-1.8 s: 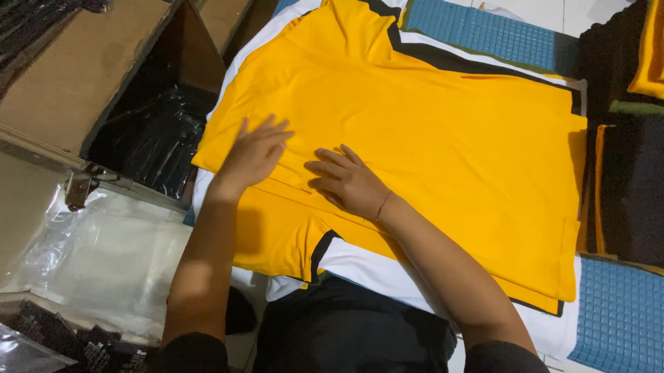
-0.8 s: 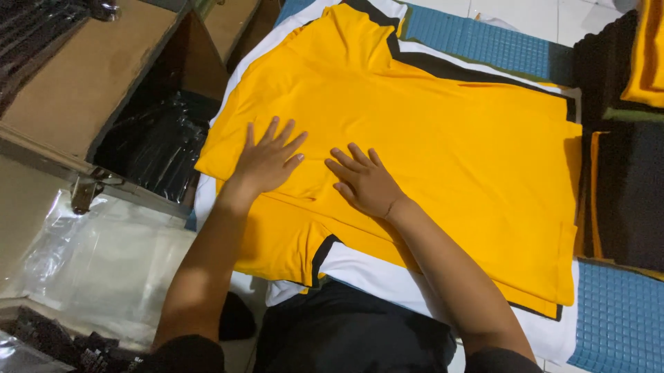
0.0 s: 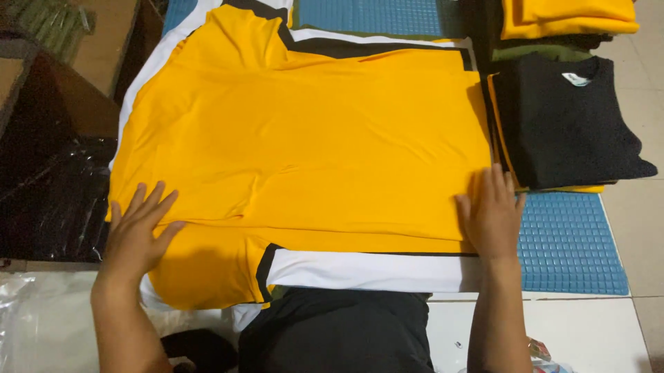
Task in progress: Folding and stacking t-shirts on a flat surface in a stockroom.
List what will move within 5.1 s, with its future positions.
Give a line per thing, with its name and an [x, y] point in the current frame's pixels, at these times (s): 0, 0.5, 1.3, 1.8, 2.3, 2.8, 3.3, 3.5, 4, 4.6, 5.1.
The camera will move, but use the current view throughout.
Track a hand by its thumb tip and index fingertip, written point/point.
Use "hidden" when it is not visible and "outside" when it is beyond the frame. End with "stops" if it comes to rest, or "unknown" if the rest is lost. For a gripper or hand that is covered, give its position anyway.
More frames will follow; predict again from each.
yellow t-shirt: [306, 150] [310, 153] [313, 171] [308, 175] [312, 188] [303, 205] [318, 202] [313, 205] [325, 212] [308, 203] [305, 200]
left hand: [182, 225]/[178, 194] [132, 227]/[148, 197] [235, 192]/[239, 161] [284, 93]/[293, 81] [266, 135]/[265, 131] [267, 206]/[273, 189] [135, 146]/[127, 137] [123, 142]/[125, 135] [121, 151]/[126, 137] [259, 220]/[262, 194] [246, 210]/[264, 203]
right hand: [457, 196]/[481, 169] [469, 231]/[460, 204] [460, 190]/[461, 158] [431, 97]/[438, 80] [475, 150]/[489, 144] [498, 207]/[473, 192] [251, 149]/[267, 134] [252, 139]/[250, 134] [200, 263]/[205, 256] [348, 235]/[352, 193] [472, 217]/[463, 196]

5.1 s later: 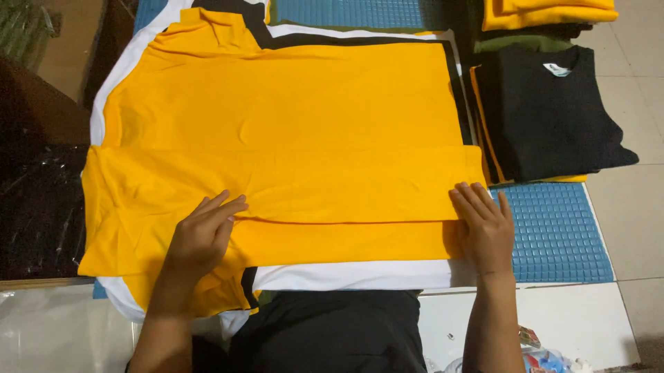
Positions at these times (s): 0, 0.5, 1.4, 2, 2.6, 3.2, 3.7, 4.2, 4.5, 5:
yellow t-shirt: [290, 202] [293, 204] [301, 215] [308, 212] [307, 209] [290, 213] [294, 204] [292, 208] [294, 205] [298, 207]
left hand: [230, 215]/[248, 206] [247, 177]/[261, 167] [147, 239]/[161, 219] [133, 244]/[133, 239] [128, 190]/[113, 180] [230, 196]/[220, 167] [237, 194]/[225, 163] [422, 186]/[422, 153] [456, 166]/[466, 149] [472, 149]/[485, 143]
right hand: [459, 212]/[449, 191] [400, 191]/[407, 156] [324, 207]/[318, 164] [231, 219]/[226, 221] [243, 201]/[241, 152] [282, 189]/[286, 158] [404, 175]/[417, 148] [466, 174]/[485, 170] [467, 180]/[489, 179] [467, 189]/[475, 186]

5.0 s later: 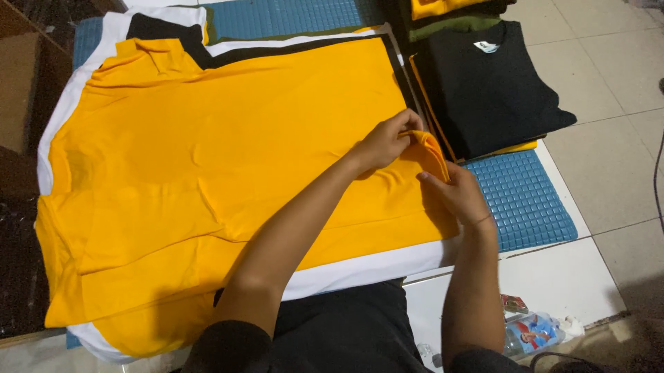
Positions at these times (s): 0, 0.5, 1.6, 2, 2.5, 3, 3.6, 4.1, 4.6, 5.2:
yellow t-shirt: [254, 223] [247, 223] [197, 234] [192, 233] [192, 235] [191, 235] [195, 232] [198, 236] [291, 215] [209, 234]
left hand: [411, 139]/[422, 131] [328, 247]/[328, 211] [220, 221]/[198, 187] [275, 200]/[258, 169] [284, 239]/[277, 205] [285, 224]/[280, 193] [276, 198]/[265, 172] [245, 238]/[232, 212] [341, 244]/[325, 204] [181, 210]/[239, 189]
right hand: [415, 177]/[423, 173] [426, 174]/[417, 147] [317, 163]/[316, 143] [282, 189]/[285, 164] [323, 262]/[308, 214] [309, 236]/[301, 190] [284, 195]/[290, 165] [314, 205]/[329, 203] [410, 172]/[416, 183] [258, 207]/[245, 183]

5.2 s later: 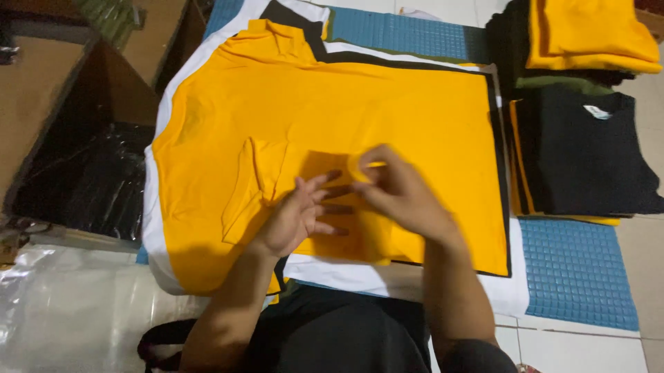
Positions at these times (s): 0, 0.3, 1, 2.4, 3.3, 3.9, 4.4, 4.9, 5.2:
yellow t-shirt: [311, 202] [306, 200] [298, 198] [351, 187] [354, 185] [352, 184] [370, 186] [595, 137] [608, 143]
left hand: [303, 173]/[341, 171] [265, 174]/[261, 150] [253, 200]/[230, 178] [309, 202]/[295, 187] [319, 197]/[297, 167] [309, 172]/[285, 158] [338, 175]/[324, 158] [550, 128]/[545, 99] [551, 143]/[534, 127]
right hand: [361, 191]/[358, 167] [326, 172]/[326, 160] [332, 191]/[358, 204] [345, 256]/[348, 224] [401, 193]/[418, 169] [390, 171]/[412, 160] [410, 176]/[422, 174] outside [599, 139]/[636, 124]

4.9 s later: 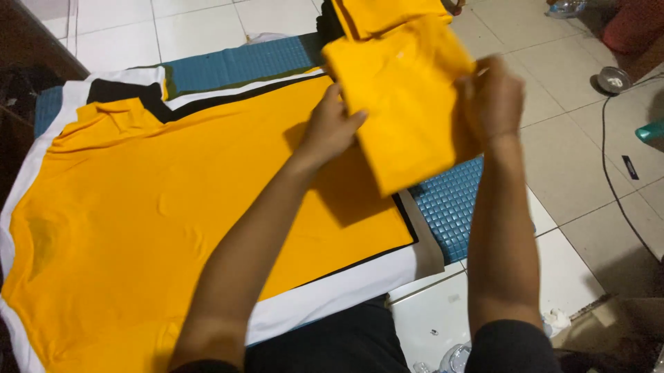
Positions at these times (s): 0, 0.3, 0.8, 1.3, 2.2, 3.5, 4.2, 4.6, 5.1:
yellow t-shirt: [407, 104] [428, 100] stops
yellow t-shirt: [197, 207] [197, 207] [197, 207] [241, 204] [251, 200] [254, 191] [239, 201] [233, 205] [222, 209]
left hand: [365, 112]/[354, 87] [383, 119]/[371, 109] [258, 293]/[262, 243] [153, 319]/[159, 321] outside outside/[10, 328] [12, 349]/outside [224, 274]/[219, 244] [222, 287]/[217, 257]
right hand: [459, 78]/[473, 67] [419, 100]/[441, 76] [339, 225]/[347, 206] [257, 293]/[248, 267] [426, 239]/[388, 222] [369, 182]/[376, 160] [383, 201]/[395, 183] [273, 228]/[280, 195] [343, 211]/[358, 190]

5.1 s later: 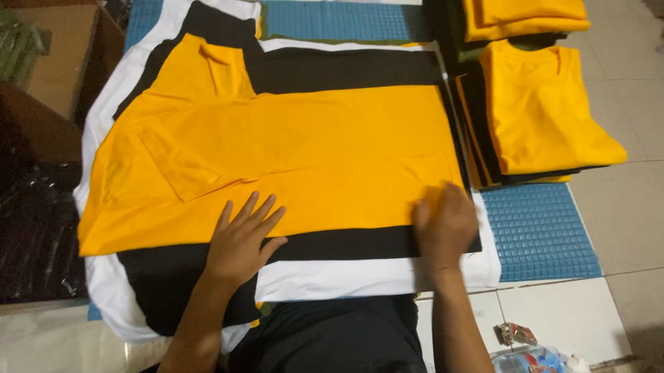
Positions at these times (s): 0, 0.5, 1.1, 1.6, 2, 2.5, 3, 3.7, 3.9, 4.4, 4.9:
yellow t-shirt: [275, 164] [274, 163] [279, 166] [277, 166] [280, 163] [281, 167] [278, 164] [279, 163] [279, 166] [292, 171] [295, 169]
left hand: [287, 239]/[287, 209] [231, 216]/[221, 212] [88, 255]/[82, 255] [88, 246]/[65, 243] [268, 238]/[270, 214] [262, 237]/[271, 223] [265, 238]/[272, 223] [236, 234]/[234, 205] [168, 238]/[152, 209] [152, 172]/[142, 161] [162, 135]/[154, 128]
right hand: [419, 199]/[444, 182] [452, 206]/[467, 202] [462, 207]/[467, 209] [468, 212]/[483, 199] [430, 160]/[432, 150] [455, 152]/[456, 150] [443, 154]/[453, 152] [400, 186]/[424, 158] [404, 177]/[436, 151] [201, 195]/[182, 168] [226, 146]/[235, 158]

